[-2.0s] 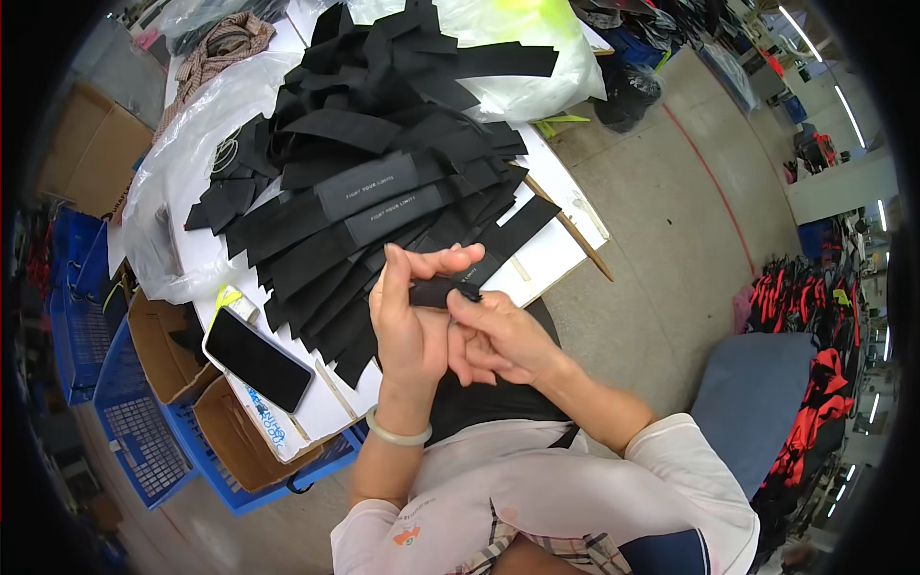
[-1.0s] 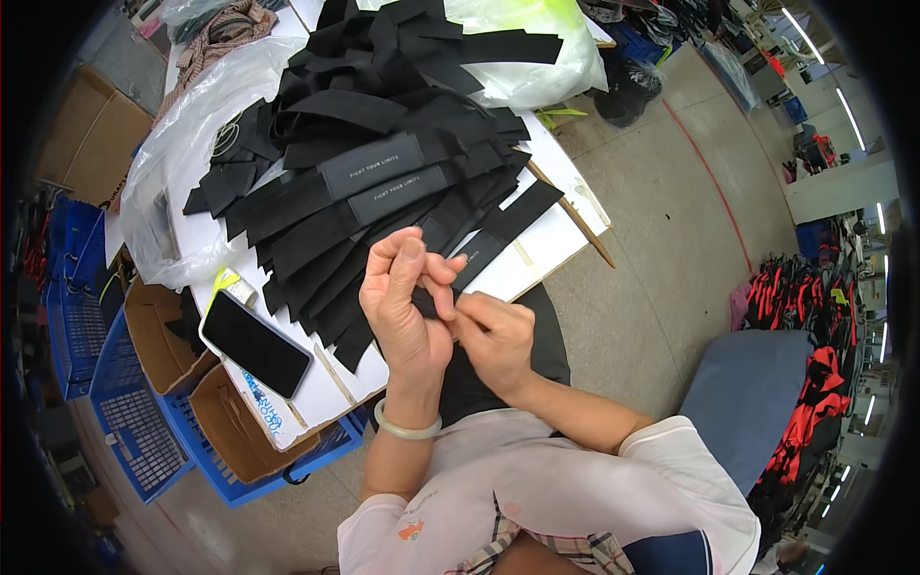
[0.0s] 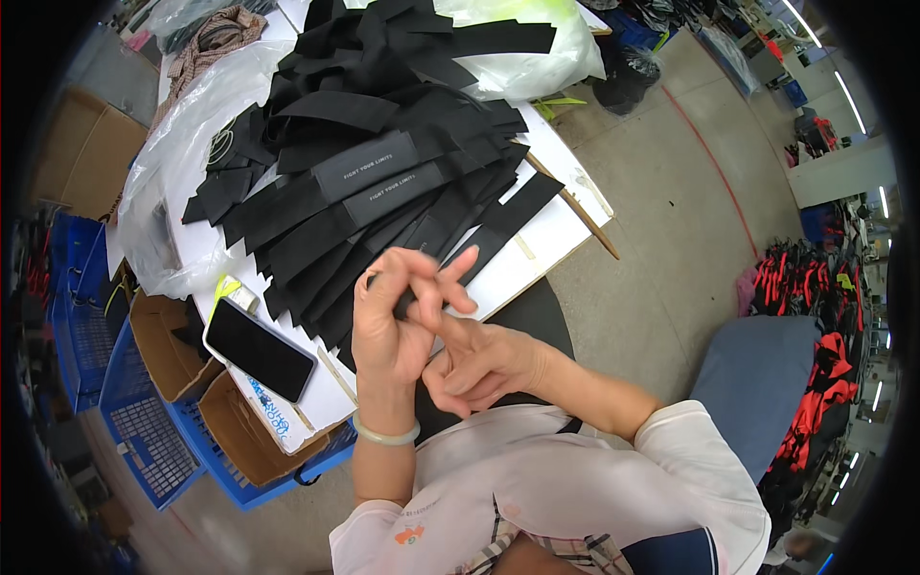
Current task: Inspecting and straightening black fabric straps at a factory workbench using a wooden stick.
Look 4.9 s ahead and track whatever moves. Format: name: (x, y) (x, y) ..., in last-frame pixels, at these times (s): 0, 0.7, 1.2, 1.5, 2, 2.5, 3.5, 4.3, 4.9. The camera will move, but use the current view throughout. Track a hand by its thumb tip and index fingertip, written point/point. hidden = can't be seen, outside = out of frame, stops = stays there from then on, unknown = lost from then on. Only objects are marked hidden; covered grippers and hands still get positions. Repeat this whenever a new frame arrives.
wooden stick: (569, 200) (569, 200) (569, 200) (569, 200) (569, 200) (576, 187) (492, 294) (432, 262) (586, 226)
black fabric sleeve with printed text: (404, 300) (398, 277) (382, 281) (377, 285) (381, 271) (458, 245) (334, 245) (381, 233) (444, 224)
left hand: (383, 251)/(426, 279) (395, 220)/(401, 269) (352, 224)/(370, 263) (350, 234)/(368, 264) (417, 232)/(417, 286) (448, 196)/(465, 232) (352, 200)/(373, 260) (343, 241)/(444, 261) (402, 206)/(449, 276)
right hand: (444, 390)/(392, 319) (443, 302)/(417, 280) (464, 301)/(420, 268) (457, 326)/(409, 298) (407, 305)/(406, 291) (622, 245)/(622, 235) (587, 332)/(578, 318) (530, 337)/(505, 324) (637, 291)/(633, 277)

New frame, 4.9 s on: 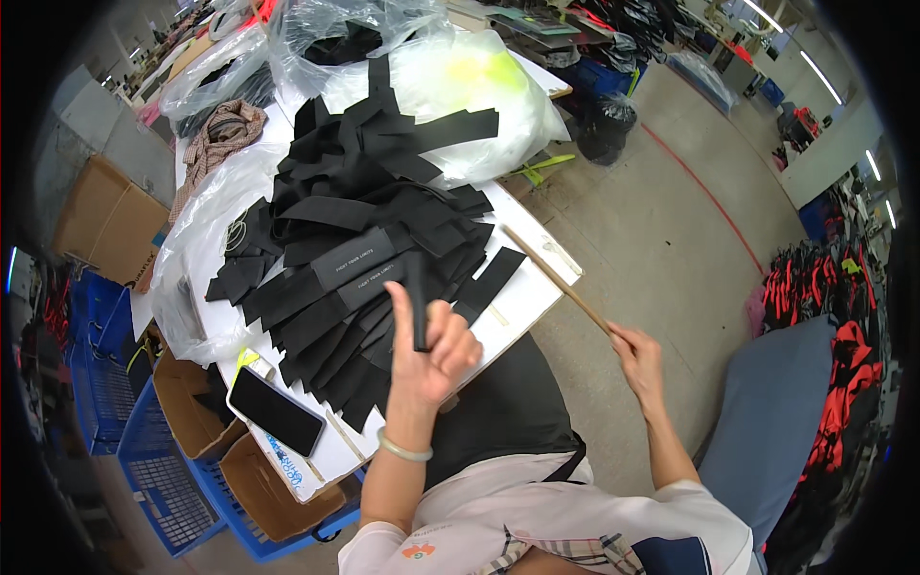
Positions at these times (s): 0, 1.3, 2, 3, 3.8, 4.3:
wooden stick: (562, 285) (542, 283) stops
black fabric sleeve with printed text: (417, 302) (430, 338) (332, 313) (306, 254) (455, 345) (447, 343)
long black strap: hidden hidden (308, 154) (609, 298) (526, 358) (544, 362)
left hand: (383, 289)/(424, 344) (403, 336)/(386, 340) (347, 288)/(371, 265) (320, 224)/(346, 209) (503, 346)/(498, 355) (436, 294)/(446, 294)
right hand: (616, 338)/(612, 325) (466, 337)/(483, 330) (325, 160)/(343, 154) (640, 272)/(602, 261) (519, 374)/(508, 357) (531, 371)/(538, 369)

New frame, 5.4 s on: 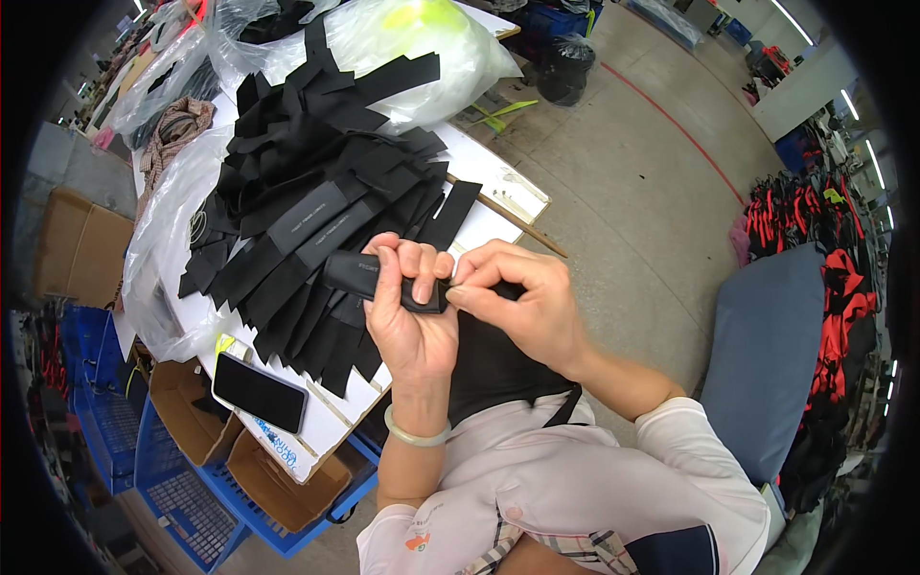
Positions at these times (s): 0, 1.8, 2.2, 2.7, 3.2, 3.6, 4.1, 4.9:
black fabric sleeve with printed text: (385, 282) (388, 294) (433, 325) (462, 325) (465, 328) (465, 326) (472, 317) (463, 326)
long black strap: (482, 290) hidden (432, 327) (473, 311) (476, 318) (474, 315) (477, 305) (468, 282)
left hand: (375, 250)/(386, 241) (443, 270)/(430, 281) (475, 299)/(453, 307) (489, 301)/(468, 306) (493, 303)/(470, 310) (490, 301)/(469, 309) (486, 298)/(465, 304) (496, 308)/(503, 325)
right hand: (458, 305)/(468, 299) (480, 339)/(476, 279) (434, 346)/(443, 314) (493, 326)/(487, 315) (497, 329)/(491, 325) (489, 337)/(484, 327) (488, 325)/(487, 326) (477, 196)/(458, 216)

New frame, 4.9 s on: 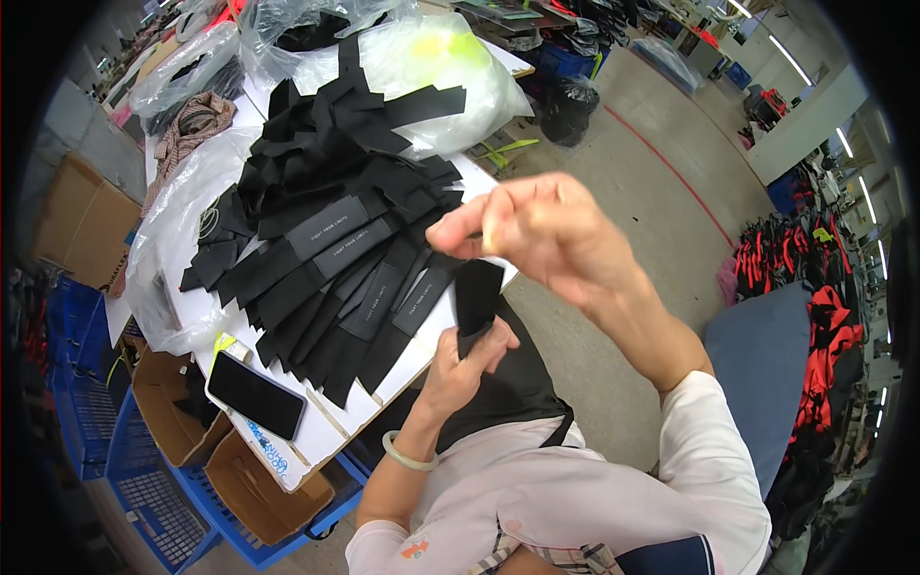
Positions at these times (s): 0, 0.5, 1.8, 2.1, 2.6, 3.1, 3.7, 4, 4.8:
black fabric sleeve with printed text: (470, 342) (466, 364) (473, 350) (470, 348) (469, 306) (460, 263) (297, 256) (312, 256) (308, 261)
long black strap: (477, 302) (475, 327) (534, 355) (515, 330) (473, 301) (461, 259) (320, 250) (334, 256) (330, 270)
left hand: (503, 326)/(507, 344) (504, 356)/(511, 366) (494, 337)/(466, 336) (506, 337)/(482, 336) (478, 297)/(510, 301) (473, 310)/(471, 301) (431, 314)/(433, 310) (410, 308)/(415, 310) (423, 315)/(415, 305)
right hand: (509, 217)/(490, 233) (488, 336)/(481, 317) (487, 367)/(482, 339) (494, 349)/(495, 308) (450, 268)/(455, 266) (446, 217)/(444, 221) (305, 235)/(292, 234) (312, 249)/(300, 247) (405, 167)/(400, 156)

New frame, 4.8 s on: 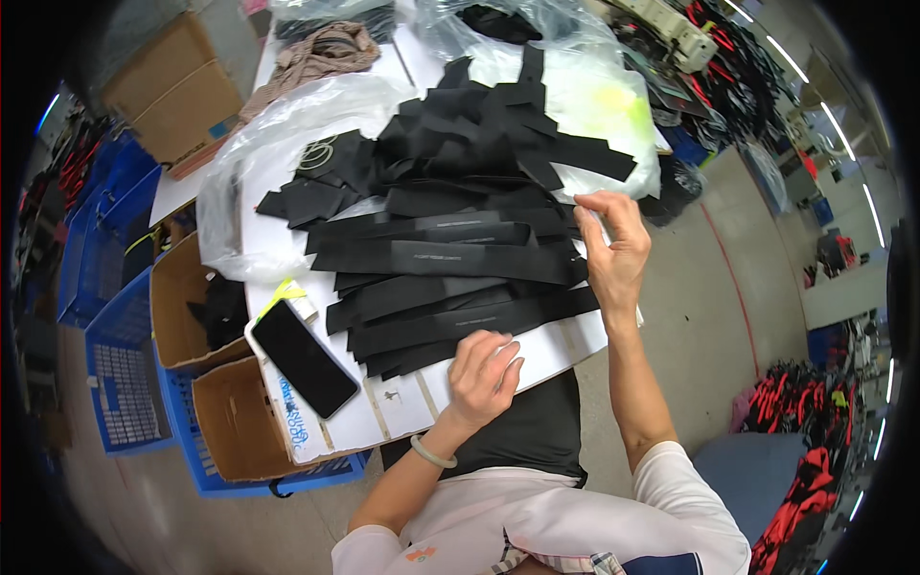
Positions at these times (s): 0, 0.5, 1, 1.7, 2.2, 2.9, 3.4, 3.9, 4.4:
plain black fabric sleeve: hidden hidden hidden (309, 195) (385, 159) (651, 281) (639, 307) (661, 342) hidden
left hand: (518, 355)/(519, 345) (515, 323)/(482, 262) (516, 313)/(472, 254) (513, 301)/(492, 266) (531, 305)/(485, 250) (255, 214)/(259, 202) (260, 209)/(257, 206) (268, 412)/(267, 420) (380, 504)/(379, 506)
right hand: (575, 217)/(578, 206) (519, 248)/(530, 237) (539, 239)/(536, 224) (308, 226)/(305, 203) (404, 148)/(415, 143) (667, 280)/(667, 278) (656, 305)/(657, 302) (671, 337)/(671, 330) (641, 475)/(636, 470)

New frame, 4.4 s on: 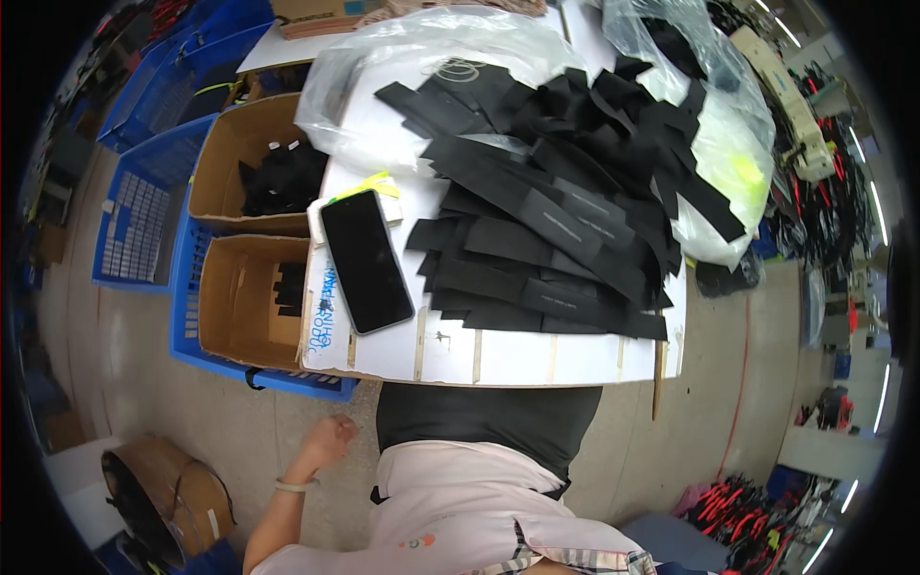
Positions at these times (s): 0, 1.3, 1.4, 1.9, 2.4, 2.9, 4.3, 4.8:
plain black fabric sleeve: hidden (578, 357) (582, 358) (593, 358) (575, 373) (590, 337) (642, 317) (596, 309)
left hand: (355, 436)/(352, 438) (566, 332)/(588, 328) (570, 334)/(591, 328) (583, 337)/(602, 332) (555, 344)/(568, 341) (553, 299)/(574, 301) (631, 319)/(637, 312) (592, 304)/(595, 294)
right hand: (610, 508)/(606, 501) (594, 406)/(613, 377) (602, 404)/(621, 372) (619, 394)/(636, 375) (599, 390)/(605, 379) (623, 361)/(636, 347) (652, 324)/(663, 313) (609, 311)/(605, 312)

